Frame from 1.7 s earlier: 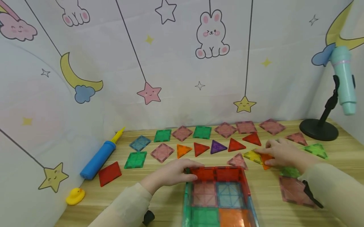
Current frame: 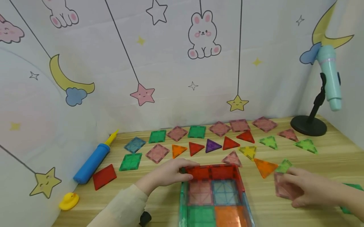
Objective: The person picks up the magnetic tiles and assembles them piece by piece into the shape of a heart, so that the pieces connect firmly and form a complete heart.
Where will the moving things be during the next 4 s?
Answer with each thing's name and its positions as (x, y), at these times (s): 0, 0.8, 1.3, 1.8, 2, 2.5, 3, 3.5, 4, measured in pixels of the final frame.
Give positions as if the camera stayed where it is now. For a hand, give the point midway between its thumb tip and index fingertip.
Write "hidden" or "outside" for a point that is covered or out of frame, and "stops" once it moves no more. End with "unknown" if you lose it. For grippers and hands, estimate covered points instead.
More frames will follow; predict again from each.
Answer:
orange triangle tile: (264, 167) (265, 170) (274, 164) (279, 161) stops
light green triangle tile: (284, 167) (279, 179) (289, 181) (291, 180) (290, 181) (277, 177) stops
pink square tile: (286, 187) (287, 199) (293, 204) (294, 203) (293, 202) (282, 209) (275, 208) (271, 195) (234, 207)
right hand: (278, 192) (272, 175) (274, 170) (280, 184) (278, 186) (267, 196) (260, 200) (256, 179) (223, 191)

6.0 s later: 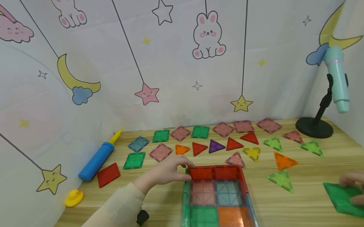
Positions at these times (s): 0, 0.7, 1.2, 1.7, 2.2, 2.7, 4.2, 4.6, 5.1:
green square tile: hidden hidden (256, 174) (206, 193) (199, 218) (194, 226) hidden hidden hidden
green square tile: (134, 161) (134, 161) (134, 161) (134, 161) (134, 161) (134, 161) (160, 168) (199, 177) (199, 180)
left hand: (191, 171) (190, 171) (195, 165) (192, 177) (180, 205) (179, 206) (160, 169) (195, 178) (179, 159)

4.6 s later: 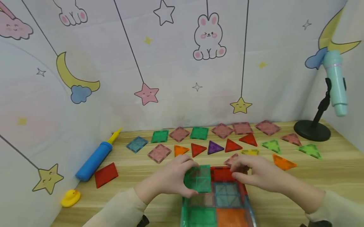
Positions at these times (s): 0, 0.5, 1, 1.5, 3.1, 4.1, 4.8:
pink square tile: (159, 153) (159, 153) (160, 153) (161, 162) (228, 180) stops
red square tile: (106, 175) (106, 175) (106, 175) (106, 175) (116, 172) (180, 165) (221, 185)
left hand: (194, 179) (178, 159) (159, 157) (158, 162) (123, 171) (180, 164) (212, 183)
right hand: (227, 173) (228, 170) (229, 170) (231, 169) (223, 178) (213, 166) (218, 182)

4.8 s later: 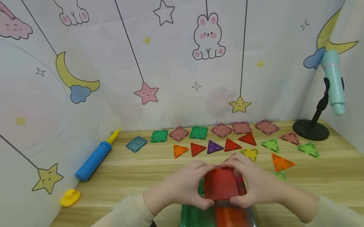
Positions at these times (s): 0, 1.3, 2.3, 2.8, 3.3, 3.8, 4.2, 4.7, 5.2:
red square tile: (221, 184) (233, 209) (233, 209) (233, 209) (233, 209) (233, 212) stops
blue square tile: (136, 144) (137, 143) (157, 153) (198, 199) (199, 209) (199, 213) stops
orange triangle tile: (180, 151) (180, 151) (180, 151) (180, 151) (180, 151) (180, 151) (180, 151) (182, 150) (189, 154)
left hand: (212, 182) (137, 151) (153, 154) (189, 195) (194, 199) (189, 175) (186, 169) (179, 152) (190, 156)
right hand: (218, 181) (226, 207) (237, 176) (233, 172) (232, 172) (233, 175) (233, 172) (219, 151) (215, 151)

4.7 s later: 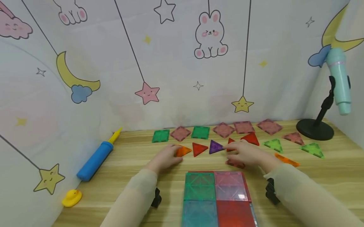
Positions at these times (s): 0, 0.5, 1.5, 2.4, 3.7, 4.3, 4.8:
magnetic tile box: (217, 202) (217, 202) (214, 201) (157, 187) (144, 176) stops
pink square tile: hidden hidden hidden (163, 212) (152, 197) stops
green square tile: hidden hidden hidden (136, 209) (127, 199) stops
green square tile: (200, 186) (200, 186) (197, 185) (150, 165) (137, 158) stops
pink square tile: (231, 186) (231, 186) (228, 185) (172, 166) (159, 157) stops
red square tile: (235, 214) (235, 214) (232, 214) (165, 191) (152, 178) stops
blue square tile: (200, 214) (200, 214) (197, 214) (141, 186) (127, 179) stops
orange triangle tile: (183, 151) (191, 155) (192, 155) (192, 155) (205, 185) (208, 188) (203, 183)
red triangle tile: (199, 149) (199, 149) (198, 149) (198, 149) (213, 179) (214, 177) (210, 177)
purple triangle tile: (216, 147) (213, 147) (209, 150) (209, 150) (224, 185) (226, 180) (221, 179)
left hand: (181, 152) (191, 156) (188, 174) (158, 175) (205, 179) (206, 175) (202, 177)
right hand: (221, 151) (217, 152) (226, 175) (180, 167) (218, 185) (225, 165) (244, 160)

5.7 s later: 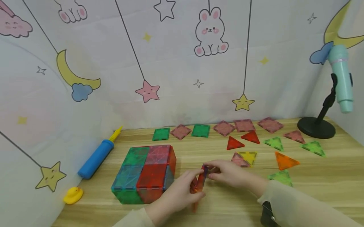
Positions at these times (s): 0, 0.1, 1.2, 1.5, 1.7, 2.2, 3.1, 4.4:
yellow triangle tile: (249, 157) (249, 157) (242, 168) (245, 169) (245, 169) (243, 168) (236, 178) (233, 177)
light green triangle tile: (282, 178) (282, 178) (282, 178) (278, 180) (261, 176) (255, 173) (242, 201) (235, 198)
orange triangle tile: (195, 200) (198, 202) (198, 194) (199, 190) (199, 190) (199, 190) (199, 190) (198, 199)
red triangle tile: (200, 182) (199, 183) (199, 174) stops
pink triangle tile: (239, 160) (239, 160) (233, 174) (235, 175) (235, 175) (234, 173) (229, 171) (229, 167)
left hand: (201, 180) (200, 182) (214, 192) (225, 203) (230, 203) (236, 196) (194, 167) (201, 166)
right hand: (202, 168) (200, 167) (237, 171) (260, 177) (251, 175) (240, 169) (224, 168) (222, 166)

